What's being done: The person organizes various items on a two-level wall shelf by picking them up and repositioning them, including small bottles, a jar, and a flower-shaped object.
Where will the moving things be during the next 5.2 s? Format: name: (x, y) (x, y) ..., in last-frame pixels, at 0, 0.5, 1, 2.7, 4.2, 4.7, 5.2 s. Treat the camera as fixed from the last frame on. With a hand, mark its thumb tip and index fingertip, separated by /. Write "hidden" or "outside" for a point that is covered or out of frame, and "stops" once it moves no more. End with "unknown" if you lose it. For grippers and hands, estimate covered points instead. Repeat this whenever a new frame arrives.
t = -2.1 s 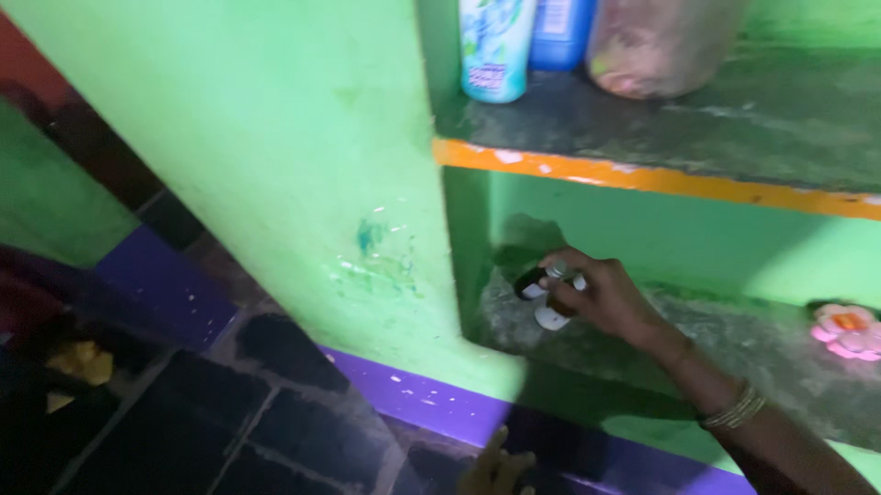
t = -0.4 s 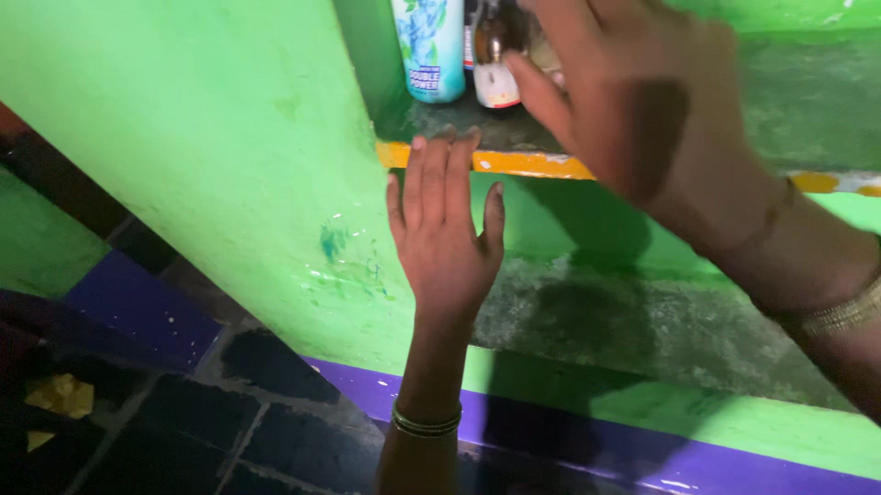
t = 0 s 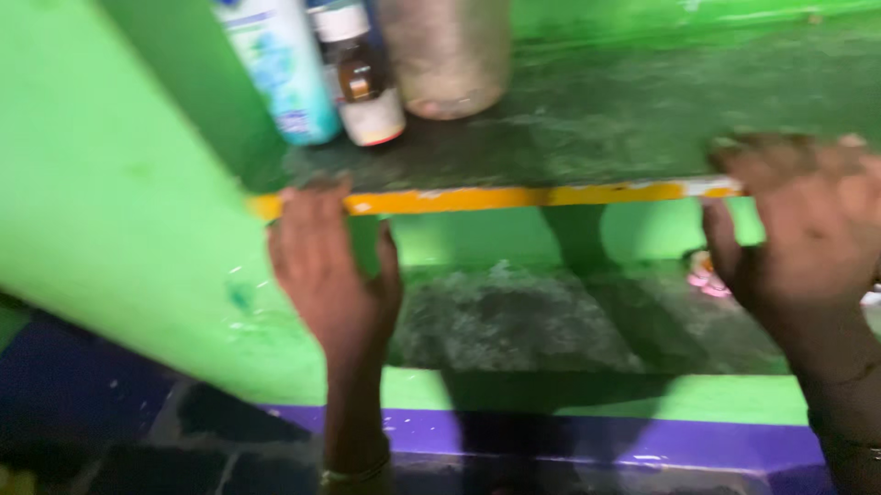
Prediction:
small white bottle with pale cap: hidden outside outside outside outside (876, 314) (861, 329)
left hand: (383, 230)/(339, 181) (469, 235)/(400, 178) (766, 226)/(775, 181) (747, 225)/(752, 188) (749, 221)/(755, 181) (754, 220)/(763, 178) (763, 220)/(775, 175)
right hand: (710, 193)/(728, 157) (864, 241)/outside outside outside outside outside (789, 340)/(810, 320)

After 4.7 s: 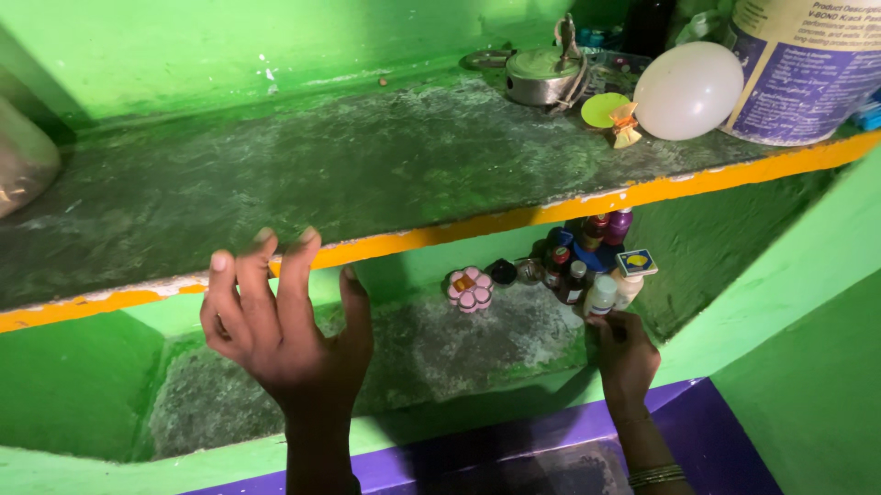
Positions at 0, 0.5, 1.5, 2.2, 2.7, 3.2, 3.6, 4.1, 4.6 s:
small red-capped bottle with yellow label: (595, 227) (595, 227) (595, 227) hidden hidden (499, 256) (310, 342) (139, 352) (132, 341)
left hand: (341, 274)/(309, 242) (342, 275)/(311, 239) (381, 284)/(303, 285) (470, 338)/(429, 310) (467, 343)/(428, 314) (443, 381)/(409, 345) (309, 452)/(311, 419) (217, 464)/(217, 428) (228, 461)/(225, 426)
right hand: (592, 319)/(611, 317) (517, 339)/(533, 318) (500, 309)/(529, 265) (554, 284)/(553, 274) (600, 245)/(593, 225) (528, 260)/(525, 239) (340, 345)/(330, 323) (156, 352)/(150, 335) (136, 342)/(129, 326)

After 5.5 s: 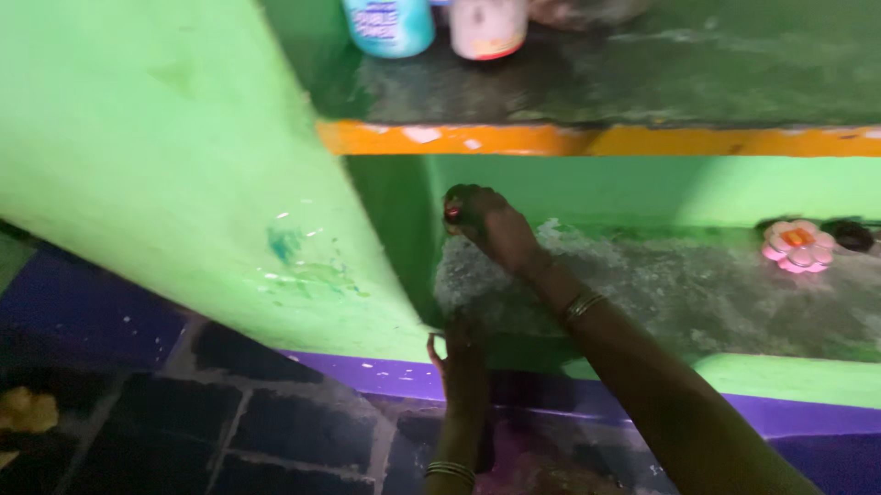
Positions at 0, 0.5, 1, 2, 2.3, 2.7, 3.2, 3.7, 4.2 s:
small purple bottle with silver cap: outside outside outside outside (862, 251) (617, 298) (493, 288) (467, 258) (462, 243)
left hand: (476, 352)/(478, 320) (471, 353)/(455, 329) (507, 359)/(482, 335) (611, 347)/(604, 317) (580, 349)/(572, 318) (597, 342)/(575, 305) (496, 309)/(477, 282) (472, 257)/(460, 234) (472, 255)/(454, 237)
right hand: (464, 229)/(458, 206) (704, 288)/(704, 254) outside outside outside (638, 300)/(625, 270) (503, 293)/(497, 266) (469, 261)/(469, 232) (533, 294)/(541, 257)

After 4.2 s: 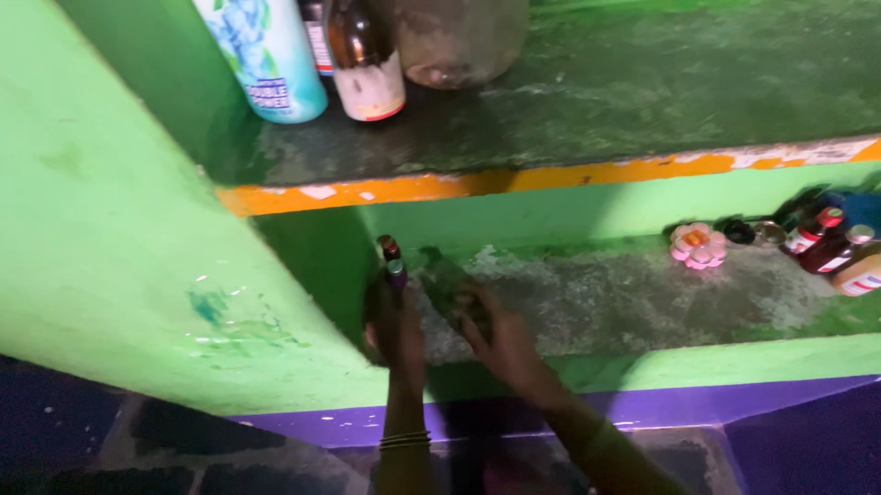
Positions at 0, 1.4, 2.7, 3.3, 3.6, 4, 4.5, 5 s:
small purple bottle with silver cap: (396, 278) (382, 271) (384, 266) (384, 265) (379, 266) (372, 276) stops
left hand: (406, 288)/(388, 273) (403, 298)/(385, 312) (413, 302)/(393, 286) (414, 301)/(394, 283) (413, 304)/(401, 288) (496, 318)/(466, 296) (735, 307)/(713, 265) outside/(876, 216)
right hand: (461, 318)/(465, 283) (515, 318)/(509, 311) (412, 259)/(406, 254) (414, 268)/(406, 267) (440, 298)/(433, 290) (597, 321)/(593, 310) (754, 313)/(754, 305) (759, 317)/(761, 291)

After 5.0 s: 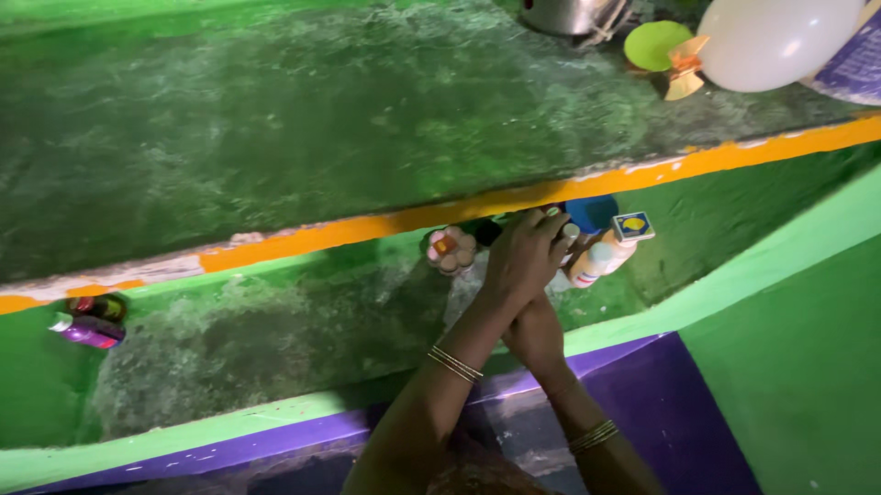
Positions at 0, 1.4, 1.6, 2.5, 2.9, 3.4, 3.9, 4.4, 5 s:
dark red bottle with silver cap: (564, 242) (492, 261) (436, 259) (180, 359) (118, 409) (71, 424) (63, 414) (73, 411) (35, 378)
left hand: (569, 236)/(566, 212) (506, 265)/(493, 252) (445, 259)/(427, 241) (171, 355)/(150, 354) (112, 398)/(87, 406) (68, 407)/(51, 413) (75, 396)/(48, 410) (114, 396)/(70, 415) (91, 373)/(52, 378)
right hand: (498, 314)/(501, 287) (493, 307)/(496, 294) (490, 304)/(491, 294) (473, 300)/(471, 291) (407, 344)/(400, 330) (412, 352)/(403, 328) (414, 355)/(403, 329) (418, 353)/(411, 328) (419, 352)/(411, 328)

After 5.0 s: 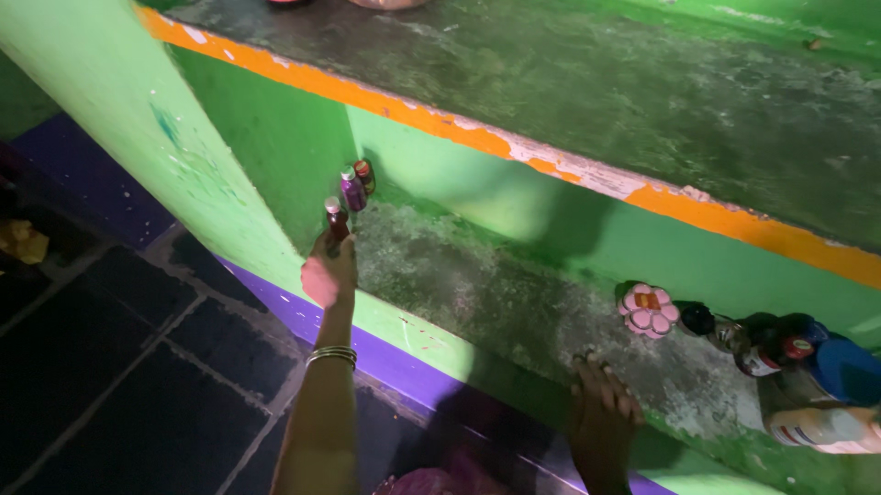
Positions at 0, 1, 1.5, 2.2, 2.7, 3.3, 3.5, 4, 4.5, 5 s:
small white bottle with pale cap: (815, 428) (815, 428) (815, 428) (815, 428) (815, 428) (815, 434) (813, 445) (783, 437) (575, 362) (522, 335)
left hand: (352, 238)/(332, 227) (349, 229)/(332, 219) (352, 231)/(339, 231) (451, 284)/(440, 281) (557, 357)/(556, 324) (553, 354)/(552, 321) (551, 355)/(552, 322) (550, 356)/(547, 322) (542, 362)/(541, 341) (514, 356)/(515, 330)
right hand: (576, 390)/(582, 366) (577, 390)/(582, 363) (581, 392)/(586, 365) (585, 396)/(590, 371) (693, 421)/(689, 413) (792, 437)/(834, 413) (780, 438)/(806, 415) (754, 441)/(772, 414) (573, 370)/(585, 349) (510, 351)/(510, 334)

